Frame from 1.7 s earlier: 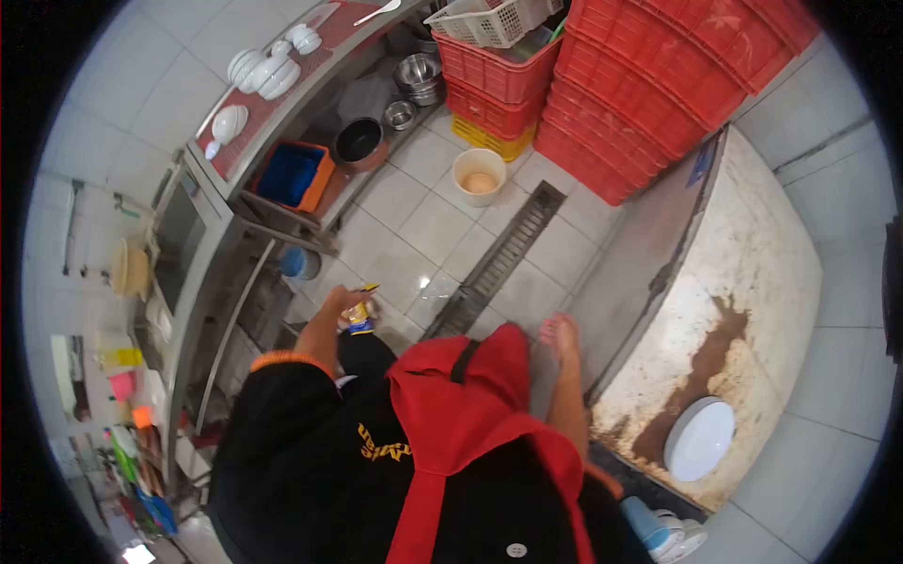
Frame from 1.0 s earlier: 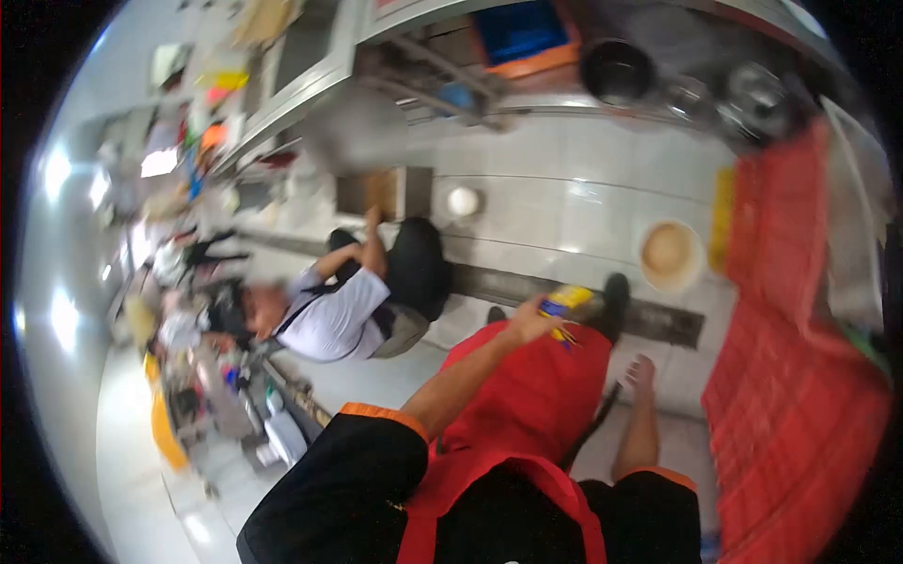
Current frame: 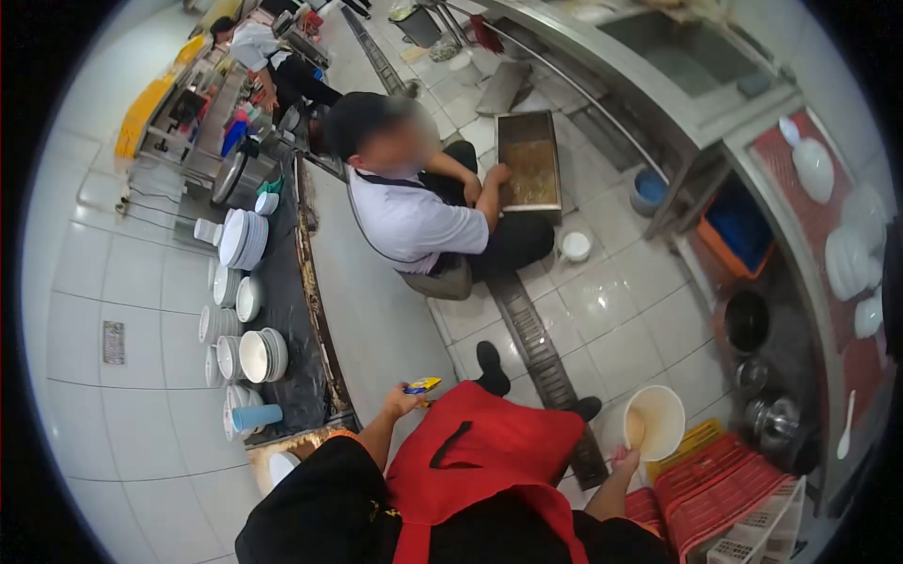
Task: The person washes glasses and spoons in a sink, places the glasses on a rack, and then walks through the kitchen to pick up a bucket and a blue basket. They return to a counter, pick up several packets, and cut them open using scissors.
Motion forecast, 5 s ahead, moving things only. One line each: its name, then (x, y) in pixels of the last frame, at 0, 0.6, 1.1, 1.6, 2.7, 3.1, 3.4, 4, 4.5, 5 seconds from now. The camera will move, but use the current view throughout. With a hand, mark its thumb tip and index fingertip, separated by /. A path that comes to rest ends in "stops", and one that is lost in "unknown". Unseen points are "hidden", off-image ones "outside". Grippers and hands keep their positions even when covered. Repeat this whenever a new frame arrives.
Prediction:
white plastic bucket: (652, 423) (606, 382) (596, 338) (528, 313) hidden hidden hidden hidden (379, 212) outside
strip of yellow and blue packets: (422, 388) (365, 295) (345, 271) (334, 224) (333, 175) (337, 178) (329, 170) (357, 61) outside outside
left hand: (423, 394)/(408, 383) (369, 298)/(355, 285) (345, 271)/(340, 264) (335, 215)/(334, 215) (338, 161)/(339, 170) (341, 168)/(340, 177) (335, 159)/(336, 168) (352, 51)/(354, 54) outside outside
right hand: (634, 441)/(627, 443) (601, 403)/(591, 405) (580, 357)/(575, 361) (502, 332)/(499, 328) (451, 166)/(449, 169) (450, 163)/(448, 166) (454, 161)/(451, 163) (438, 162)/(439, 167) (402, 173)/(416, 183) (228, 26)/(264, 27)

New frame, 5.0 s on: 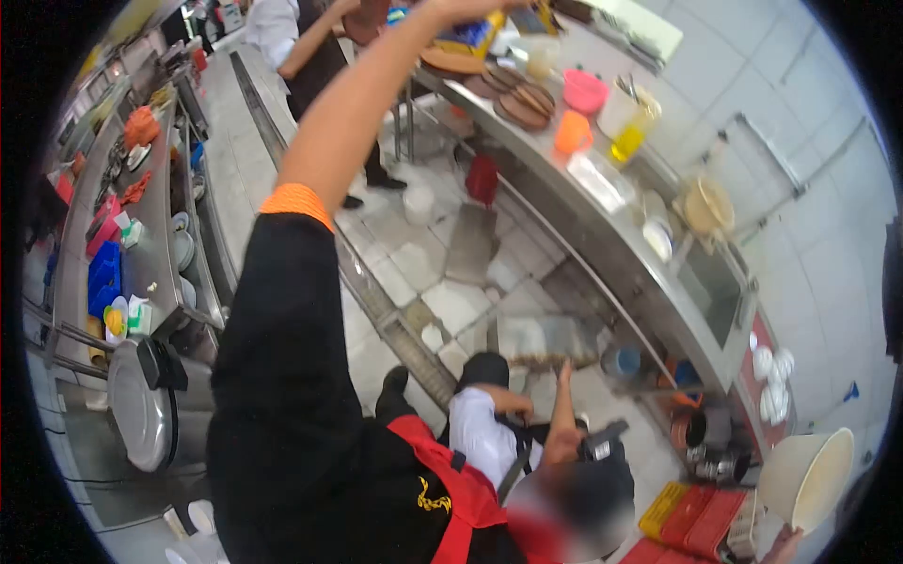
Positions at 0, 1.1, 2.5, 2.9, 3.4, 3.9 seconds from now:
white plastic bucket: (807, 479) (404, 200) (276, 137) (266, 72) (278, 52) (263, 79)
strip of yellow and blue packets: (480, 28) (246, 296) (210, 147) (220, 100) (224, 76) (228, 58)
left hand: (515, 7)/outside (250, 287)/(241, 277) (210, 143)/(208, 146) (217, 100)/(218, 97) (207, 107)/(207, 111) (238, 47)/(239, 48)
right hand: (799, 526)/(795, 521) (443, 191)/(445, 195) (278, 130)/(284, 137) (268, 71)/(269, 73) (279, 52)/(279, 56) (264, 77)/(264, 79)

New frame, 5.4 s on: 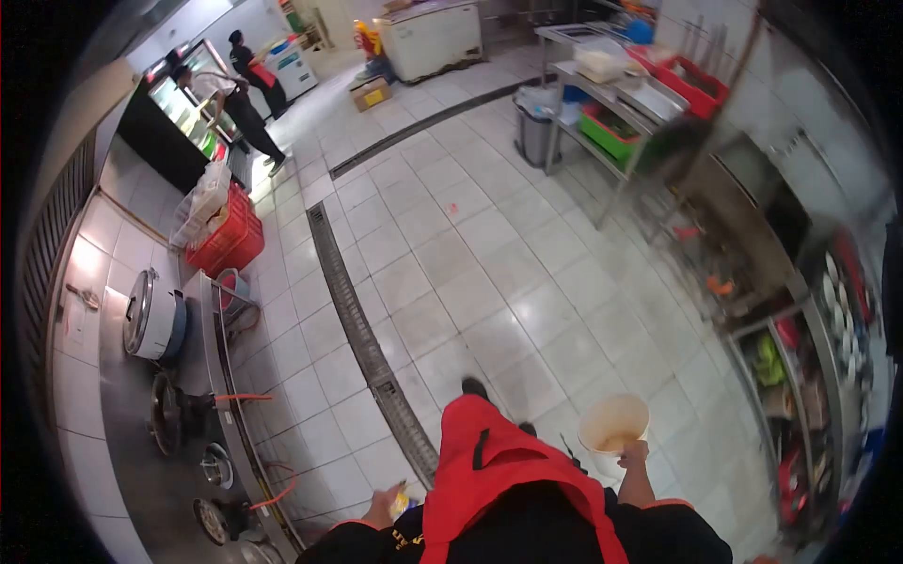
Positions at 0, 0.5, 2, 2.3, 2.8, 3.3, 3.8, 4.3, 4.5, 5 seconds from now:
white plastic bucket: (614, 424) (549, 236) (463, 99) (482, 80) (508, 60) (538, 49) (586, 60) (616, 70) stops
strip of yellow and blue packets: (399, 502) (377, 194) (413, 66) (413, 73) (489, 26) (519, 15) (542, 7) (587, 46) (591, 53) (596, 61)
white rectangular plastic basket: hidden hidden hidden hidden hidden hidden hidden (635, 74) (634, 75) (629, 91)
left hand: (406, 488)/(396, 478) (375, 202)/(367, 194) (417, 63)/(415, 65) (419, 70)/(416, 73) (484, 25)/(486, 25) (469, 27)/(469, 29) (543, 3)/(543, 4) (588, 45)/(588, 47) (594, 55)/(593, 56) (603, 64)/(603, 67)
right hand: (627, 436)/(625, 445) (566, 248)/(566, 256) (459, 105)/(455, 109) (477, 85)/(473, 90) (507, 64)/(503, 66) (533, 50)/(532, 56) (588, 63)/(588, 65) (614, 72)/(614, 75) (631, 75)/(632, 78) (635, 90)/(633, 94)

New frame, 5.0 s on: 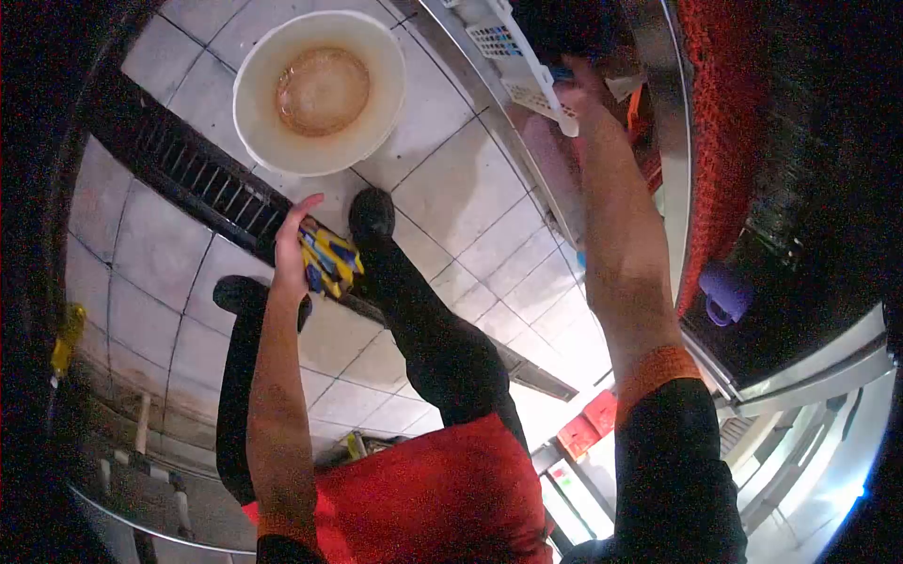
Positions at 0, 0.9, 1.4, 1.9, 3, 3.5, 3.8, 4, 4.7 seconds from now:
white plastic bucket: (319, 93) (293, 122) (280, 117) hidden hidden hidden hidden hidden hidden
strip of yellow and blue packets: (329, 261) (289, 246) (293, 260) (246, 283) hidden hidden hidden hidden hidden
round blue plastic basket: hidden (546, 17) (194, 96) (162, 10) hidden hidden hidden hidden hidden
white rectangular plastic basket: (519, 59) (521, 43) (522, 28) (522, 28) hidden hidden hidden hidden hidden
left hand: (298, 203)/(319, 194) (265, 194)/(273, 195) (253, 217)/(268, 204) (202, 261)/(214, 231) unknown
right hand: (576, 52)/(561, 62) (533, 144)/(542, 140) (352, 161)/(369, 148) (253, 58)/(270, 45) (664, 227)/(516, 164) unknown

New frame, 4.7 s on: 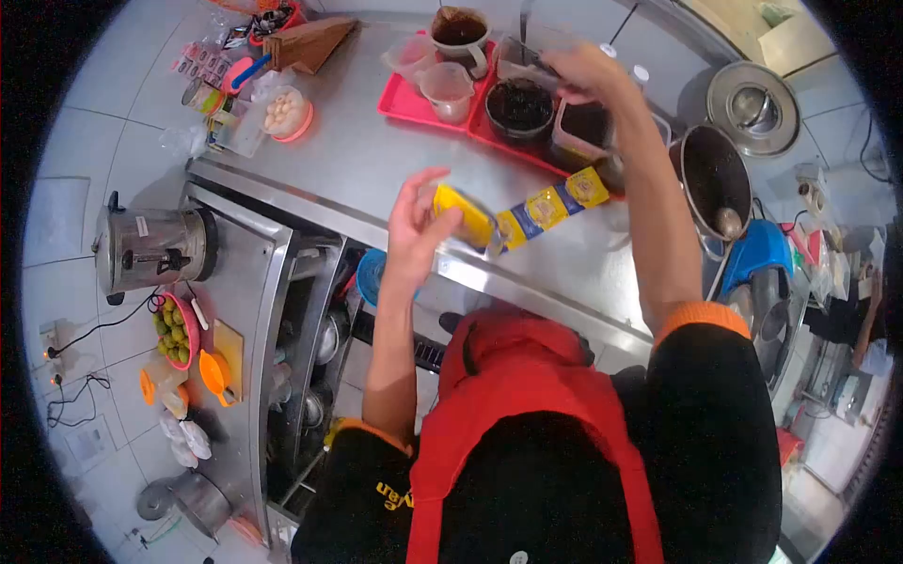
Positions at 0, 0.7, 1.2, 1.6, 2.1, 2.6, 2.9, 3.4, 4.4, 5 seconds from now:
strip of yellow and blue packets: (501, 221) (541, 196) (550, 226) (511, 275) (519, 251) (533, 252) (527, 226) (548, 186) (578, 225) (557, 200)
black-handled scissors: (536, 66) (597, 271) (590, 269) (585, 276) (570, 241) (558, 214) (639, 301) (639, 280) (637, 264) (608, 189)
left hand: (462, 210)/(445, 166) (519, 196)/(497, 127) (540, 242)/(545, 228) (553, 269)/(557, 237) (564, 206)/(578, 196) (538, 239)/(534, 221) (537, 225)/(538, 206) (565, 222)/(558, 180) (586, 247)/(588, 237) (535, 222)/(566, 220)
right hand: (543, 56)/(552, 74) (665, 309)/(602, 296) (653, 302)/(601, 302) (620, 266)/(572, 258) (600, 188)/(565, 184) (565, 248)/(574, 239) (670, 329)/(633, 315) (689, 324)/(639, 304) (682, 298)/(639, 296) (576, 199)/(579, 197)

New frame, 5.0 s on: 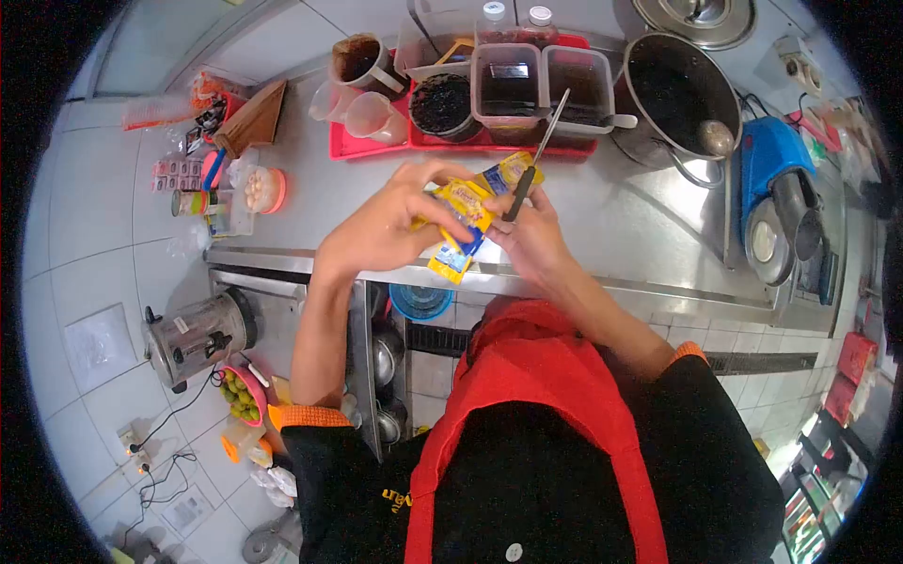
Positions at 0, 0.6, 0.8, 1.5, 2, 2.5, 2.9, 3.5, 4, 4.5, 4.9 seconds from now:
strip of yellow and blue packets: (468, 206) (423, 196) (437, 192) (447, 231) (499, 229) (509, 198) (506, 231) (445, 215) (468, 248) (484, 253) (501, 250)
black-handled scissors: (533, 165) (584, 271) (592, 285) (551, 275) (550, 275) (592, 213) (567, 202) (607, 288) (571, 300) (555, 297) (578, 239)
left hand: (442, 242)/(470, 230) (432, 207)/(433, 179) (447, 222)/(449, 188) (466, 236)/(471, 208) (507, 254)/(500, 240) (491, 218)/(509, 207) (485, 257)/(503, 249) (438, 217)/(441, 188) (482, 244)/(461, 203) (497, 270)/(499, 253) (520, 267)/(522, 256)
right hand: (495, 192)/(507, 185) (628, 321)/(583, 292) (666, 326)/(603, 312) (613, 335)/(559, 297) (599, 320)/(569, 312) (580, 236)/(563, 238) (534, 230)/(547, 220) (610, 326)/(606, 308) (629, 352)/(577, 316) (612, 349)/(568, 328) (617, 299)/(586, 296)

